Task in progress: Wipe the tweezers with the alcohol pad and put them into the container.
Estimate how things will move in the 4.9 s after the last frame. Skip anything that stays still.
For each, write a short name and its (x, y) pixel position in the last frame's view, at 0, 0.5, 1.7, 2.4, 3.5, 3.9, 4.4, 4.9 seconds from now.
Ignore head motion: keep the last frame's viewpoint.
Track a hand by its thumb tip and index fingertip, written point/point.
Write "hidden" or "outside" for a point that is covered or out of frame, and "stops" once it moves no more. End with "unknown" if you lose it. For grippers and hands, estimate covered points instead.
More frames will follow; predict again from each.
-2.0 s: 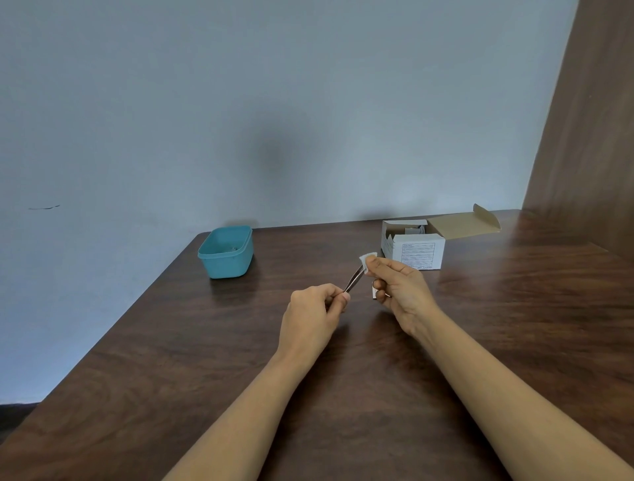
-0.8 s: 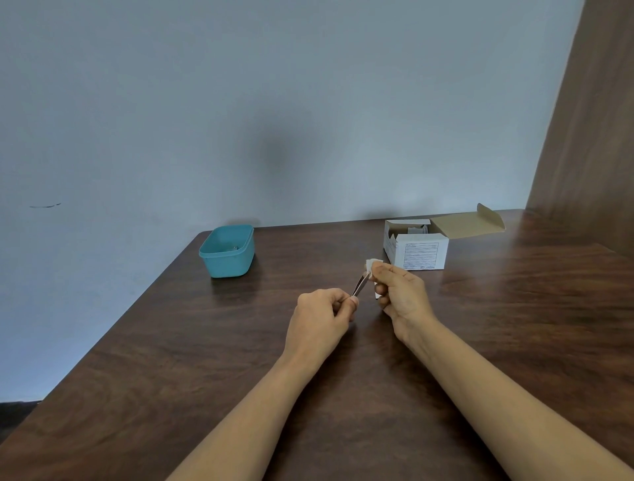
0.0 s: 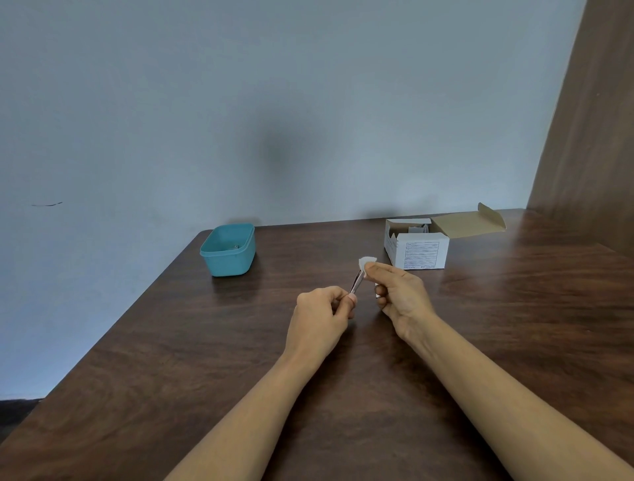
metal tweezers: (358, 282) (357, 282) (356, 273) (354, 273) (364, 283) (355, 270) (348, 257) (349, 257)
white alcohol pad: (367, 263) (363, 263) (361, 261) (349, 286) (373, 264) (386, 250) (359, 264) (355, 265)
left hand: (353, 292)/(355, 303) (354, 292)/(356, 302) (348, 289)/(352, 295) (349, 293)/(351, 296) (356, 297)/(357, 300) (345, 290)/(351, 292) (344, 278)/(352, 278) (346, 280)/(357, 280)
right hand: (363, 268)/(363, 266) (355, 268)/(362, 269) (357, 262)/(362, 263) (348, 292)/(345, 293) (370, 261)/(365, 271) (383, 251)/(385, 253) (358, 268)/(359, 266) (354, 269)/(357, 269)

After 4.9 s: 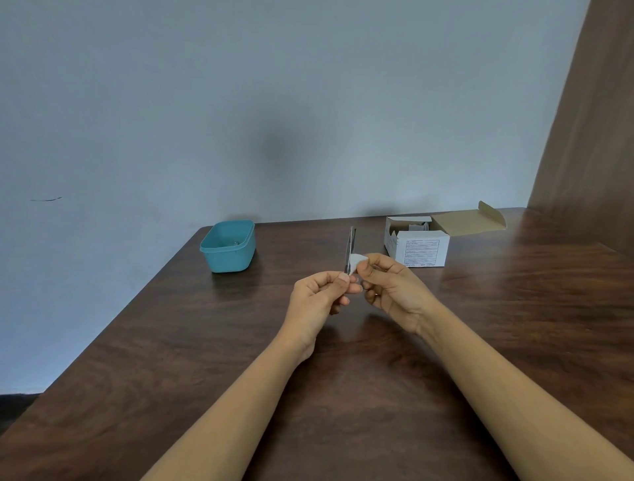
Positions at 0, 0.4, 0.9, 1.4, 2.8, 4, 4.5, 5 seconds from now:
metal tweezers: (350, 254) (350, 255) (352, 255) (350, 262) (335, 286) (329, 278) (340, 269) (359, 264)
white alcohol pad: (356, 262) (356, 263) (353, 263) (345, 271) (334, 285) (330, 287) (340, 272) (359, 263)
left hand: (346, 277)/(357, 277) (347, 278)/(359, 279) (349, 279)/(360, 282) (344, 283)/(349, 288) (328, 263)/(333, 262) (322, 259)/(324, 261) (331, 262)/(333, 261) (359, 282)/(363, 293)
right hand: (354, 266)/(357, 266) (355, 268)/(356, 267) (352, 267)/(352, 265) (344, 273)/(343, 276) (332, 283)/(326, 299) (329, 286)/(330, 300) (337, 271)/(337, 287) (358, 265)/(350, 267)

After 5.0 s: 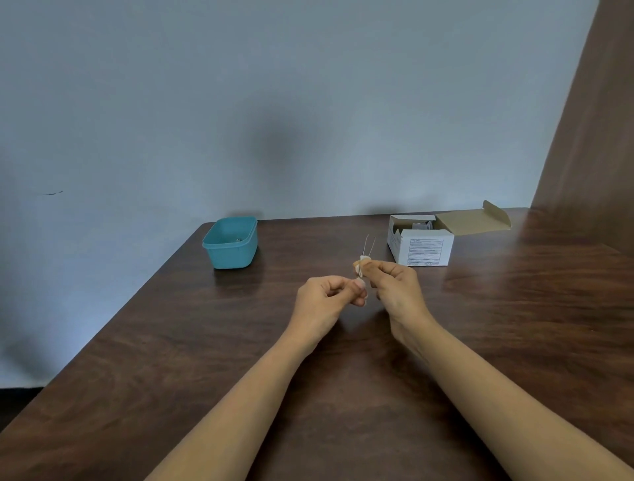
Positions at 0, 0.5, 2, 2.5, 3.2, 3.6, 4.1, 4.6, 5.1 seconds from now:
metal tweezers: (364, 262) (378, 268) (363, 262) (371, 273) (361, 270) (300, 242) (211, 217) hidden hidden
white alcohol pad: (364, 261) (390, 248) (363, 262) (378, 262) (413, 253) (363, 252) (313, 257) stops
left hand: (363, 279)/(367, 291) (375, 290)/(375, 301) (351, 290)/(341, 298) (368, 286)/(357, 295) (353, 281)/(349, 296) (298, 251)/(297, 266) (201, 219)/(188, 223) (207, 229)/(208, 223) (217, 232)/(221, 233)
right hand: (362, 263)/(354, 264) (386, 250)/(379, 246) (359, 264)/(361, 266) (375, 255)/(378, 263) (414, 246)/(417, 254) (362, 254)/(362, 256) (312, 254)/(312, 260) stops

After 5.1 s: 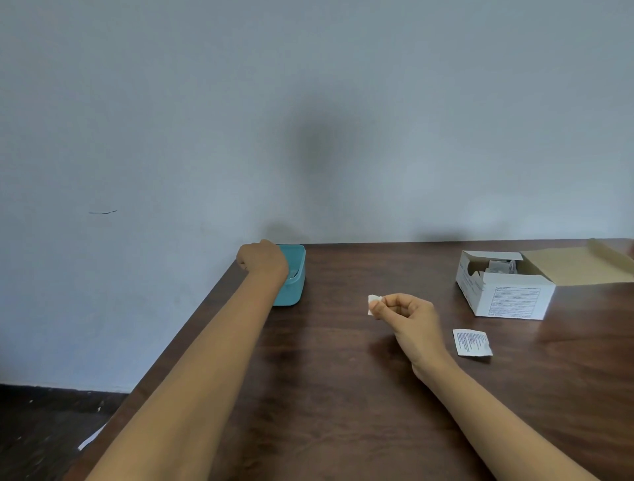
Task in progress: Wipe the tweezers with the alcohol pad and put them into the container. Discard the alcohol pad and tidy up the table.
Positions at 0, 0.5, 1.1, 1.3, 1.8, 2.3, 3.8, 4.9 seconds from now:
white alcohol pad: (373, 303) (375, 302) (407, 313) (432, 332) (509, 344) (510, 335) hidden hidden
printed pad wrapper: (472, 342) (472, 342) (472, 342) (472, 342) (472, 342) (476, 345) (498, 341) (486, 346)
left hand: (264, 265)/(268, 266) (261, 255)/(265, 249) (325, 259)/(316, 261) (372, 297)/(364, 300) (447, 337)/(433, 336) (472, 341)/(464, 331) (487, 335)/(490, 337) (469, 333)/(474, 335)
right hand: (371, 301)/(372, 308) (372, 299)/(373, 307) (403, 313)/(401, 318) (428, 330)/(427, 340) (507, 341)/(498, 351) (508, 334)/(508, 339) (502, 350)/(508, 334) (512, 336)/(502, 327)

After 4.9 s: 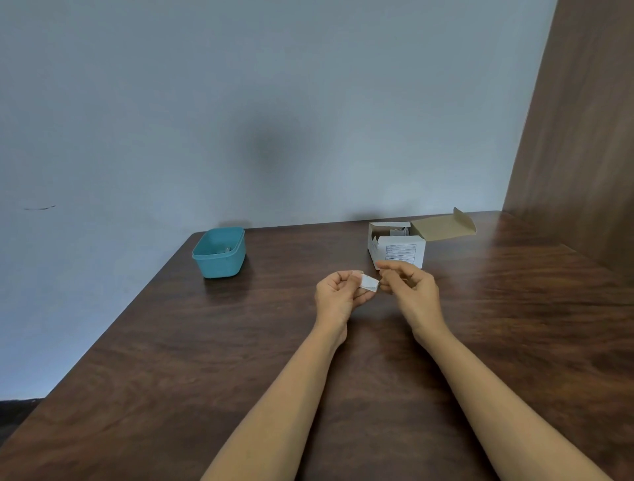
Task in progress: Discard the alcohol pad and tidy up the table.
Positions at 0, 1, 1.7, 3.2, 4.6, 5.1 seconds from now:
printed pad wrapper: (369, 283) (369, 285) (505, 344) hidden hidden hidden
white and purple cardboard box: (396, 246) (396, 246) (396, 246) (396, 246) (390, 243) (380, 239)
left hand: (359, 276)/(363, 278) (344, 275)/(358, 277) (435, 322)/(464, 340) outside (386, 261)/(382, 240) (379, 262)/(380, 252)
right hand: (384, 273)/(376, 267) (376, 288)/(375, 288) (506, 353)/(507, 345) outside (447, 213)/(448, 198) (386, 242)/(376, 233)

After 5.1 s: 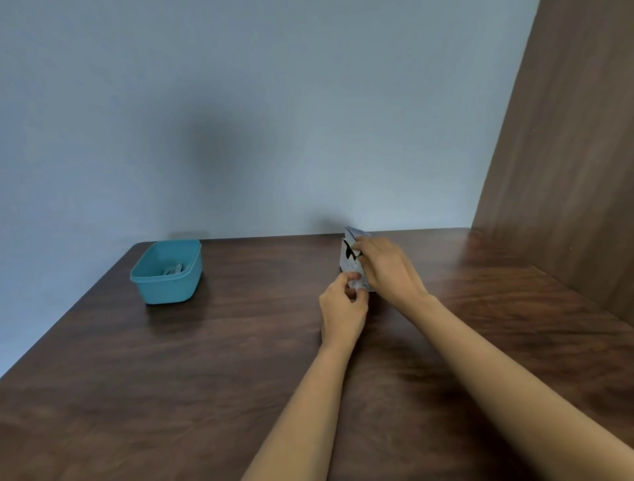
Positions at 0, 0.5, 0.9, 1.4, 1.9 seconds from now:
white and purple cardboard box: (361, 260) (372, 260) (372, 260) (366, 258) (345, 253)
teal plastic container: (167, 272) (167, 272) (167, 272) (166, 266) (213, 258)
left hand: (361, 287)/(361, 275) (345, 291)/(335, 275) (218, 289)/(121, 306) (202, 275)/(128, 281) (243, 270)/(188, 271)
right hand: (368, 264)/(357, 253) (366, 285)/(352, 264) (354, 290)/(345, 252) (348, 281)/(371, 240) (337, 277)/(347, 245)

